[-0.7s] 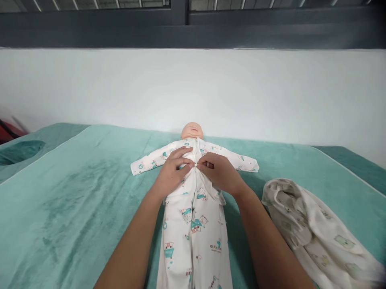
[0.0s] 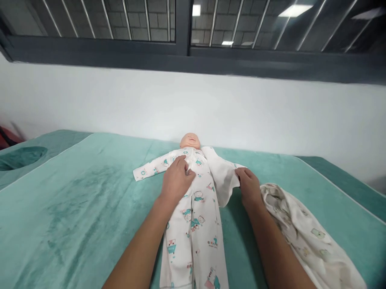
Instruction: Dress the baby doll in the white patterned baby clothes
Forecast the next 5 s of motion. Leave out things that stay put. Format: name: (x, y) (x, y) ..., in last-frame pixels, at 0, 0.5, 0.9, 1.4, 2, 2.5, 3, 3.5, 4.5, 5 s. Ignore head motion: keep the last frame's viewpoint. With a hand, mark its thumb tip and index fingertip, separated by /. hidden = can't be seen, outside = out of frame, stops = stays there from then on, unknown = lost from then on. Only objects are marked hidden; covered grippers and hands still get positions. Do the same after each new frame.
white baby shirt with teal print: (211, 169) (214, 174) (203, 163) (167, 174) (162, 177) (166, 179) (171, 181) (167, 181) (167, 183) (224, 180)
left hand: (187, 171)/(187, 171) (142, 161)/(143, 164) (166, 160)/(167, 154) (157, 158)/(161, 156) (160, 160)/(160, 157) (155, 162)/(159, 157) (153, 166)/(158, 162) (155, 167)/(154, 164) (156, 168)/(154, 165) (172, 162)/(176, 155)
right hand: (236, 172)/(235, 176) (245, 183)/(245, 187) (216, 170)/(215, 166) (174, 160)/(174, 158) (166, 165)/(162, 162) (169, 158)/(167, 155) (175, 155)/(172, 151) (176, 157)/(174, 152) (226, 166)/(221, 159) (223, 162)/(221, 158)

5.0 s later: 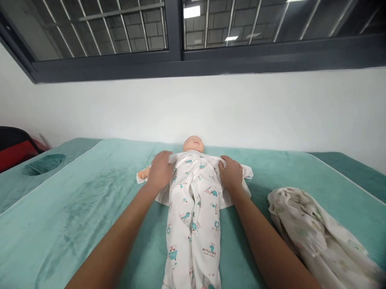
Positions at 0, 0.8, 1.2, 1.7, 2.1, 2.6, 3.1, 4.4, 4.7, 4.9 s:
baby doll: (195, 173) (189, 170) (177, 171) (174, 171) (181, 171) (187, 172) (184, 169) stops
white baby shirt with teal print: (224, 181) (222, 182) (215, 182) (214, 182) (218, 181) stops
white baby pants with teal print: (194, 217) (194, 217) (194, 217) (194, 217) (194, 217) (194, 217) (185, 216) (183, 227) (180, 215) (182, 214)
left hand: (170, 164)/(174, 156) (213, 165)/(213, 160) (195, 160)/(197, 155) (194, 159)/(196, 153) (204, 162)/(206, 158) (191, 161)/(192, 158) (174, 166)/(170, 161) (170, 182)/(170, 178) (169, 174)/(168, 170) (169, 175)/(168, 168)
right hand: (222, 162)/(221, 158) (226, 161)/(223, 158) (232, 162)/(228, 158) (234, 162)/(232, 158) (239, 158)/(237, 155) (224, 156)/(222, 151) (195, 166)/(197, 159) (199, 186)/(199, 184) (197, 176)/(198, 175) (198, 172)/(198, 171)

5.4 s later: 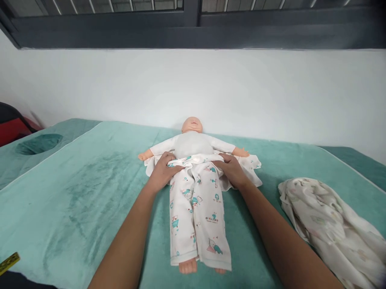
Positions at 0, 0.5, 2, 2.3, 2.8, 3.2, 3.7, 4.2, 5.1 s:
baby doll: (194, 153) (194, 153) (194, 153) (194, 153) (194, 153) (194, 153) (194, 153) (194, 153) (191, 162)
white baby pants with teal print: (198, 207) (197, 213) (199, 241) (202, 248) (214, 283) outside hidden hidden (138, 212)
left hand: (182, 164)/(177, 164) (182, 181)/(178, 173) (179, 234)/(170, 234) outside/(183, 223) outside/(195, 243) unknown
right hand: (210, 162)/(214, 166) (210, 185)/(208, 179) (218, 226)/(225, 224) outside/(219, 215) outside/(216, 253) (273, 260)/(243, 259) unknown

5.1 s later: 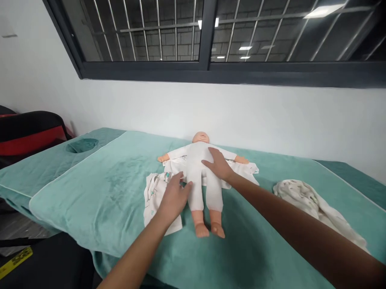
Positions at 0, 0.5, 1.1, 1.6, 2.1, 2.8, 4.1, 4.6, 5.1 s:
baby doll: (201, 163) (202, 158) (149, 142) (144, 149) stops
white baby shirt with teal print: (234, 170) (234, 170) (234, 170) (234, 170) (206, 171) (225, 191) hidden hidden hidden
white baby pants with teal print: (158, 201) (158, 201) (158, 201) (158, 201) (180, 203) (207, 176) hidden hidden hidden
left hand: (190, 182)/(185, 174) (198, 168)/(203, 171) (134, 149)/(143, 155) (126, 154)/(121, 147) (171, 188)/(182, 184) (199, 165)/(199, 152) unknown

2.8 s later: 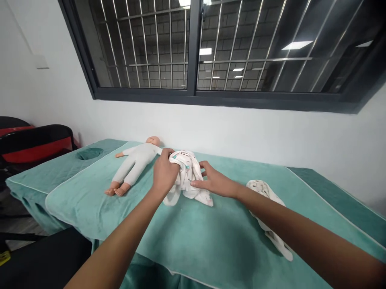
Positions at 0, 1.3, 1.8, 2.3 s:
right hand: (191, 183)/(194, 169) (176, 237)/(170, 237) (206, 227)/(202, 227) (260, 206)/(264, 200)

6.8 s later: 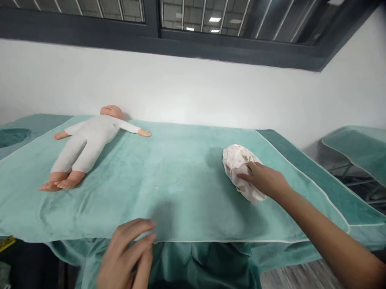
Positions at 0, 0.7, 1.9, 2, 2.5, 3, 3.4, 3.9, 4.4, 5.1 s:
cream patterned baby shirt: (240, 163) (249, 167) (225, 172) (225, 172) (261, 149) (202, 184) (181, 187) (153, 201) (156, 152) (165, 181)
cream patterned baby pants: (249, 185) (210, 188) (168, 180) (174, 182) (201, 170) (269, 183) stops
left hand: (150, 245)/(156, 233) (194, 181)/(204, 179) (145, 180)/(123, 163) (163, 188)/(150, 166) (196, 156)/(194, 158) (179, 160)/(193, 169) (160, 169)/(162, 162) (176, 162)/(174, 173) (92, 135)/(103, 118) (85, 169)/(115, 157)
right hand: (239, 172)/(248, 174) (217, 230)/(220, 237) (238, 181)/(240, 173) (237, 177)/(242, 170) (280, 142)/(277, 138) (220, 167)/(216, 167) (207, 170)/(208, 159) (173, 161)/(172, 147) (211, 133)/(218, 135) (232, 149)/(221, 142)

